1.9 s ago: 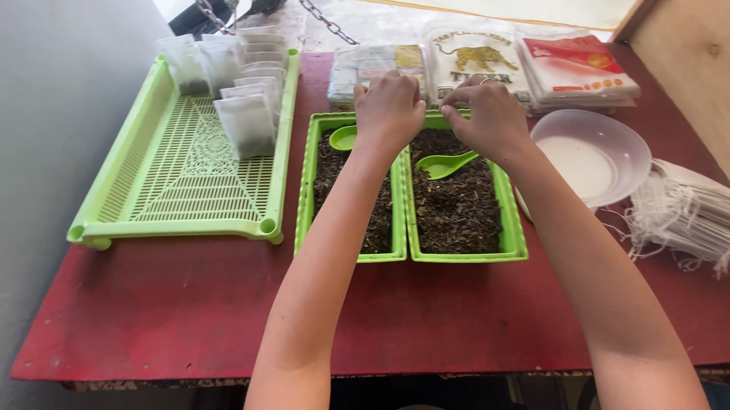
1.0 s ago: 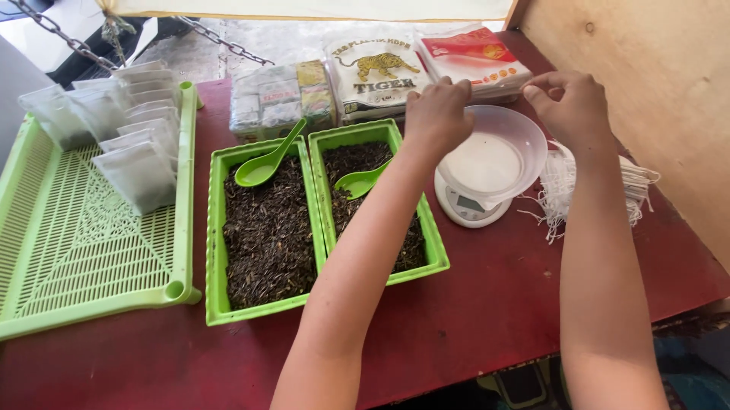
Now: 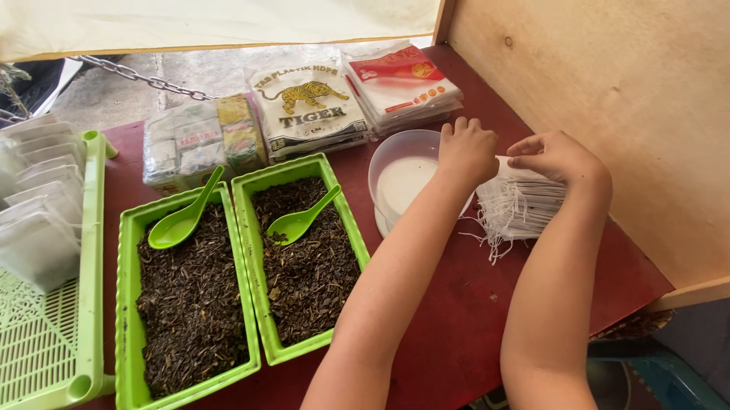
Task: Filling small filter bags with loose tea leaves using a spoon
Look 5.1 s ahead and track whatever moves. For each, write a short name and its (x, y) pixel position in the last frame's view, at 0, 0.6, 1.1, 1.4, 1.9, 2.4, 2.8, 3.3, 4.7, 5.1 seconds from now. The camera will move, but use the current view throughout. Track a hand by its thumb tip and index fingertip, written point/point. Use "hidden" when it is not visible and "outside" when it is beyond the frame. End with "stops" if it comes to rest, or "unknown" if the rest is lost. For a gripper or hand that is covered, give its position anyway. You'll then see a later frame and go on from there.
white drawstring filter bag: (519, 170) (516, 176) (521, 161) (520, 151) (476, 127) (348, 137) (213, 176) (164, 216) (169, 280) (185, 283)
left hand: (489, 155)/(490, 150) (498, 163)/(491, 163) (505, 155)/(496, 148) (500, 130)/(501, 137) (450, 116)/(453, 112) (333, 124)/(336, 120) (211, 152)/(211, 148) (158, 196)/(173, 193) (181, 228)/(176, 226) (195, 234)/(190, 233)
right hand: (508, 165)/(507, 156) (502, 169)/(504, 163) (510, 148)/(514, 141) (504, 135)/(511, 133) (483, 124)/(479, 120) (365, 125)/(367, 114) (245, 166)/(238, 142) (213, 215)/(175, 185) (199, 237)/(186, 228) (205, 235)/(198, 231)

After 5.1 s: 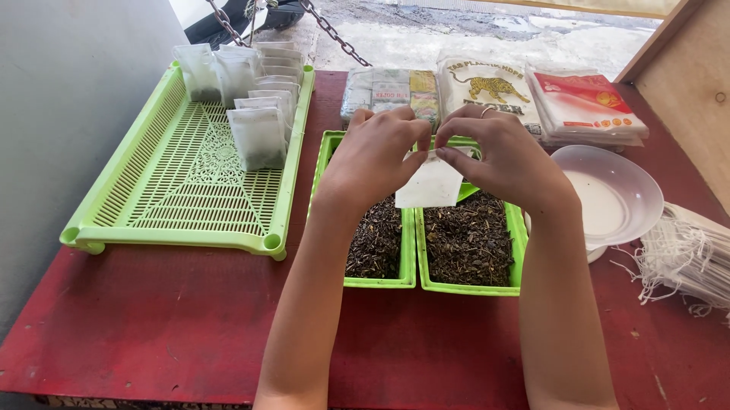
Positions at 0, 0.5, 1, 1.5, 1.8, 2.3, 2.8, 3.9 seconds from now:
white drawstring filter bag: (431, 182) (437, 189) (431, 182) (427, 186) (428, 184) (432, 170) (431, 170) (436, 166)
left hand: (424, 155)/(421, 153) (433, 159)/(430, 158) (422, 158)/(406, 160) (430, 162)/(424, 160) (430, 153)/(426, 151) (433, 147)/(422, 150) (422, 145)/(420, 151) (438, 157)/(430, 151)
right hand: (442, 156)/(438, 151) (438, 157)/(443, 154) (442, 151)/(458, 151) (428, 157)/(451, 160) (434, 148)/(450, 157) (454, 165)/(437, 144) (449, 157)/(441, 143) (445, 161)/(452, 159)

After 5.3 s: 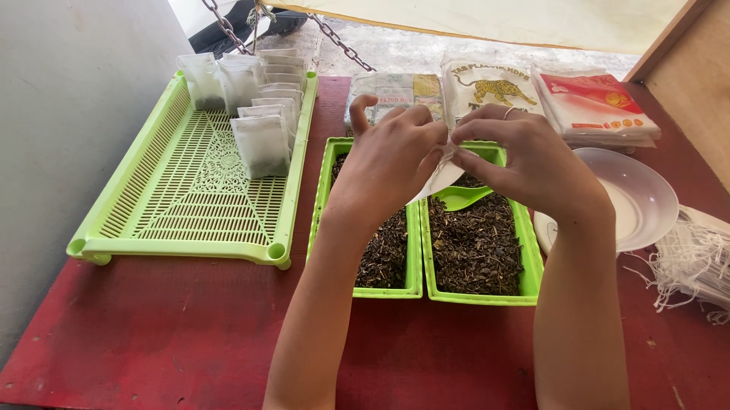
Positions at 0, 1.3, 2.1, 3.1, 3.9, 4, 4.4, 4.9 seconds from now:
white drawstring filter bag: (443, 174) (444, 158) (456, 130) (455, 151) stops
left hand: (444, 152)/(437, 156) (425, 141)/(420, 147) (433, 136)/(421, 147) (432, 150)/(421, 155) (454, 186)/(438, 181) (451, 189)/(438, 182) (436, 180)/(426, 188) (450, 193)/(438, 178)
right hand: (450, 158)/(447, 146) (467, 155)/(472, 151) (468, 153)/(470, 147) (477, 152)/(473, 126) (487, 152)/(485, 131) (486, 149)/(486, 132) (493, 139)/(493, 120) (498, 148)/(493, 130)

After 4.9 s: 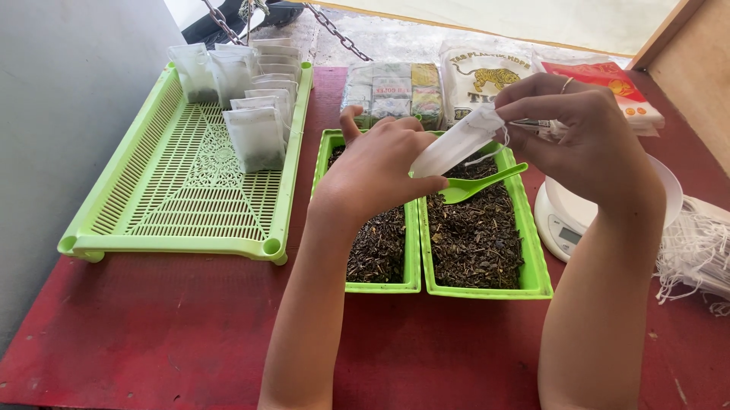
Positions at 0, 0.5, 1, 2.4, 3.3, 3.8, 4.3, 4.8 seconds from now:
white drawstring filter bag: (457, 142) (452, 151) (449, 158) (442, 160) (436, 159) stops
green plastic soup spoon: (474, 186) (474, 186) (474, 186) (474, 186) (474, 186) (478, 180) (476, 158) (491, 156)
left hand: (448, 184)/(436, 169) (439, 181)/(430, 181) (406, 183)/(417, 195) (426, 187)/(421, 191) (422, 186)/(410, 176) stops
right hand: (498, 137)/(493, 118) (495, 151)/(484, 138) (490, 154)/(476, 145) (479, 168)/(465, 148) (511, 183)/(505, 158) (517, 171)/(514, 171) (484, 153)/(483, 148) (493, 146)/(487, 145)

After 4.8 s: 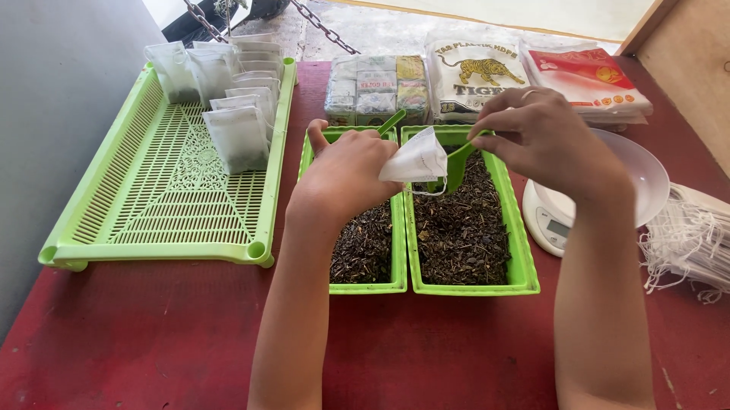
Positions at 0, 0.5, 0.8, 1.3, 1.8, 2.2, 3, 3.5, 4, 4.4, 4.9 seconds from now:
white drawstring filter bag: (415, 159) (414, 160) (414, 160) (416, 160) (415, 161) (417, 164) (416, 165) (416, 167) (412, 168) (413, 170) (428, 177)
green plastic soup spoon: (459, 162) (454, 179) (450, 149) (452, 168) (458, 170) (463, 162) (459, 178) (472, 170) (487, 156) (499, 145) (500, 133)
left hand: (401, 186)/(392, 176) (399, 186)/(391, 173) (395, 184)/(390, 171) (395, 185)/(391, 172) (401, 188)/(390, 175) (401, 189)/(391, 177) (400, 192)/(389, 178) (400, 193)/(389, 179) (399, 196)/(385, 181) (398, 198)/(385, 184) (418, 209)/(400, 195)
right hand: (475, 143)/(470, 141) (466, 157)/(464, 156) (469, 137)/(472, 129) (462, 152)/(461, 148) (471, 140)/(470, 138) (487, 130)/(481, 128) (468, 148)/(466, 152) (495, 129)/(492, 141) (524, 102)/(522, 118) (557, 82)/(543, 88) (562, 73)/(544, 85)

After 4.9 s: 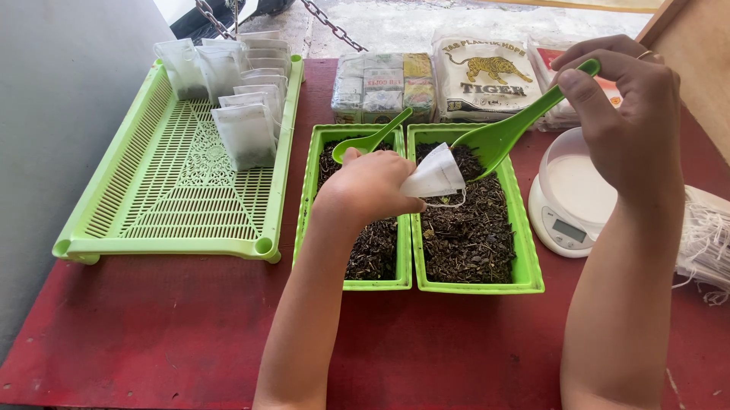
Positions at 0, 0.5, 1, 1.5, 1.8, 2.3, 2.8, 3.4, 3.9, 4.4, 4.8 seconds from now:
white drawstring filter bag: (433, 175) (439, 175) (437, 171) (432, 169) (429, 167) (424, 173) (426, 170) (430, 161) (434, 143) (450, 142) (448, 148)
green plastic soup spoon: (506, 133) (497, 130) (484, 127) (474, 123) (477, 125) (489, 145) (473, 175) (468, 186) stops
left hand: (423, 207)/(406, 193) (438, 213)/(414, 202) (436, 208)/(415, 197) (436, 205)/(411, 193) (424, 196)/(408, 188) (413, 194)/(396, 195) (416, 192)/(399, 190) (422, 186)/(404, 183) (429, 167)/(415, 162) (447, 203)/(424, 149) (445, 184)/(429, 180)
right hand: (569, 73)/(551, 84) (557, 82)/(545, 96) (533, 94)/(533, 103) (518, 107)/(515, 109) (521, 107)/(523, 106) (513, 115)/(515, 118) (491, 134)/(500, 137) (509, 153)/(526, 178) (445, 153)/(457, 147) (484, 123)/(483, 113) (488, 124)/(489, 113)

